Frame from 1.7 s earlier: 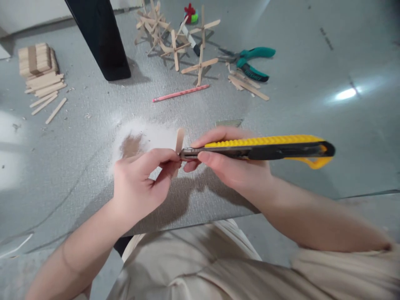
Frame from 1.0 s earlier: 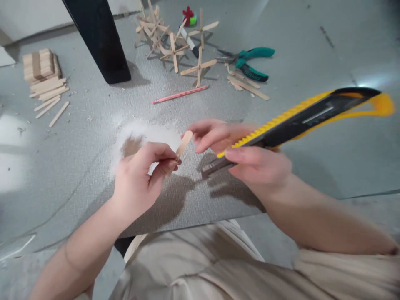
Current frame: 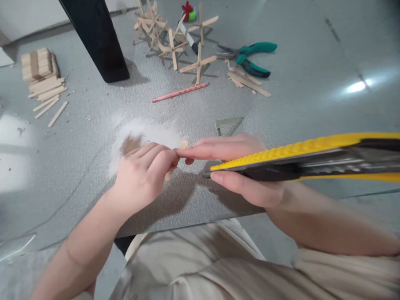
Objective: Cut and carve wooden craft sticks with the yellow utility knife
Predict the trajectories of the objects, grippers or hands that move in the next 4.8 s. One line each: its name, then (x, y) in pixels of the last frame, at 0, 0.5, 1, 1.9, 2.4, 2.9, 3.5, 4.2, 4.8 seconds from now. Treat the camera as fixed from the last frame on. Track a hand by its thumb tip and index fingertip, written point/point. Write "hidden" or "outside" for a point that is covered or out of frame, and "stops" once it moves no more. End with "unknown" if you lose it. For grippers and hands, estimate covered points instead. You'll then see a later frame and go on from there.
yellow and black utility knife: (300, 160) (301, 164) (296, 161) (301, 155) (265, 161) (232, 165) (210, 149) (200, 156) (209, 155)
wooden craft stick: (176, 160) (175, 163) (174, 161) (175, 153) (168, 139) (162, 138) (164, 152) (165, 156) (176, 153)
left hand: (164, 160)/(173, 170) (130, 138)/(133, 132) (159, 162)/(169, 163) (171, 164)/(170, 159) (158, 150)/(162, 149) (157, 149)/(160, 147) (154, 150)/(157, 152) (162, 149)/(156, 144) (181, 157)/(184, 159)
right hand: (210, 177)/(177, 158) (209, 174)/(178, 160) (206, 172)/(177, 154) (207, 167)/(180, 149) unknown

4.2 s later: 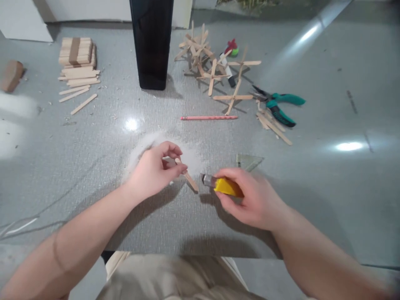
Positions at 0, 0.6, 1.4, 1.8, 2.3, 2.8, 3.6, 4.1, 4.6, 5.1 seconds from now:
yellow and black utility knife: (225, 186) (240, 190) (223, 184) (222, 184) (225, 184) (222, 188) (217, 191) (239, 185) (241, 192) (256, 187)
wooden craft stick: (186, 174) (203, 177) (197, 170) (201, 171) (205, 171) (205, 172) (204, 173) (206, 174) (211, 173) (229, 197)
left hand: (186, 166)/(179, 159) (213, 186)/(213, 186) (196, 184)/(205, 186) (199, 188)/(213, 182) (204, 187)/(219, 172) (204, 186)/(213, 186) (200, 187)/(207, 188) (203, 188)/(208, 187) (203, 186)/(212, 176) (210, 203)/(224, 209)
right hand: (219, 190)/(215, 182) (210, 189)/(221, 189) (213, 189)/(216, 182) (212, 188)/(217, 181) (214, 190)/(220, 182) (212, 194)/(220, 188) (206, 193)/(218, 192) (226, 189)/(230, 180) (239, 199)/(221, 185) (230, 188)/(234, 194)

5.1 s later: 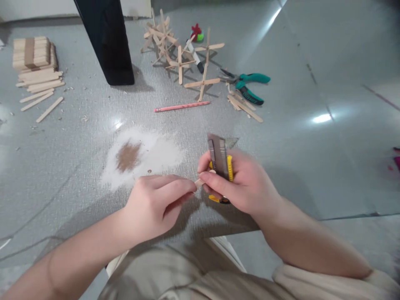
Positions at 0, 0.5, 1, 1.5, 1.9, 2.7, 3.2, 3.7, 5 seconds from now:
yellow and black utility knife: (221, 168) (212, 175) (221, 168) (222, 166) (220, 173) (219, 172) (221, 168) (219, 174) (214, 143)
wooden craft stick: (199, 182) (194, 184) (193, 196) (192, 194) (194, 190) (193, 190) (190, 185) (188, 178) (180, 159)
left hand: (184, 191)/(196, 194) (188, 196)/(186, 203) (159, 177)/(172, 184) (150, 162)/(149, 165) (185, 190)/(186, 180) (186, 192)/(191, 187) (183, 192)/(188, 185) (176, 182)/(183, 183) (173, 167)/(174, 164)
right hand: (199, 173)/(204, 178) (190, 189)/(198, 186) (198, 180)/(206, 178) (200, 179)/(206, 181) (200, 181)/(204, 185) (199, 181)/(202, 184) (197, 176)/(201, 180) (194, 175)/(196, 176) (198, 151)/(200, 156)

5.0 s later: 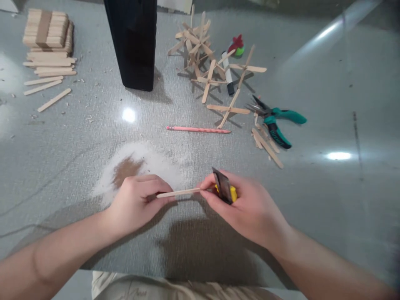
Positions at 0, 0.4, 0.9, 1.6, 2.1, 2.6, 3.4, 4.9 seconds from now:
yellow and black utility knife: (224, 187) (225, 168) (228, 167) (202, 177) (227, 189) (260, 207) (213, 220) (216, 219)
wooden craft stick: (181, 193) (188, 182) (183, 180) (154, 170) (156, 167) (156, 171) (161, 176) (161, 176)
left hand: (172, 198)/(174, 196) (170, 189)/(177, 188) (168, 192)/(173, 193) (161, 182)/(160, 158) (161, 178)/(167, 160) (160, 171)/(160, 156) (162, 174)/(158, 173) (160, 171)/(161, 171)
right hand: (204, 190)/(205, 196) (205, 177)/(208, 179) (206, 176)/(206, 167) (205, 187)/(187, 170) (245, 176)/(208, 170) (222, 199)/(214, 182) (188, 202)/(176, 191) (189, 200)/(177, 192)

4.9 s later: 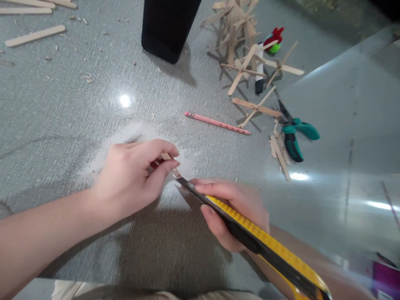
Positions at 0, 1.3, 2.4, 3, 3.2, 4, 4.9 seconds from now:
yellow and black utility knife: (253, 236) (282, 215) (261, 267) (286, 261) (299, 260) hidden (241, 240)
wooden craft stick: (173, 168) (174, 173) (183, 171) (188, 165) (189, 164) (172, 170) (176, 175)
left hand: (172, 162)/(174, 161) (171, 161)/(174, 156) (169, 176)/(184, 179) (165, 164)/(169, 164) (179, 182)/(185, 165) (172, 164)/(170, 163) (175, 169)/(187, 156)
right hand: (206, 204)/(197, 192) (229, 206)/(202, 196) (203, 232)/(179, 196) (210, 233)/(185, 194) (220, 237)/(185, 197) unknown

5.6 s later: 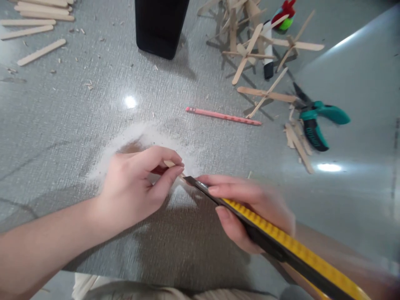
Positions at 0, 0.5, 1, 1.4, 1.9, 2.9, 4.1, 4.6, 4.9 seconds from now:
yellow and black utility knife: (269, 238) (262, 241) (277, 228) (274, 197) (247, 197) (238, 213) (249, 202) (245, 208) (245, 212)
wooden craft stick: (179, 173) (177, 172) (176, 176) (170, 177) (172, 170) (173, 170) (173, 169) (174, 170) (178, 169)
left hand: (179, 166)/(178, 167) (181, 169)/(177, 165) (175, 164)/(182, 163) (173, 166)/(177, 162) (173, 183)/(175, 155) (173, 175)/(172, 160) (176, 174)/(174, 159) (175, 175)/(172, 161) (174, 176)/(173, 163)
right hand: (218, 206)/(209, 195) (214, 205)/(203, 197) (207, 205)/(206, 195) (210, 183)/(201, 179) (191, 180)/(184, 173) (189, 187)/(177, 186) (192, 182)/(178, 183) (187, 185)/(178, 186) (188, 184)/(180, 184)

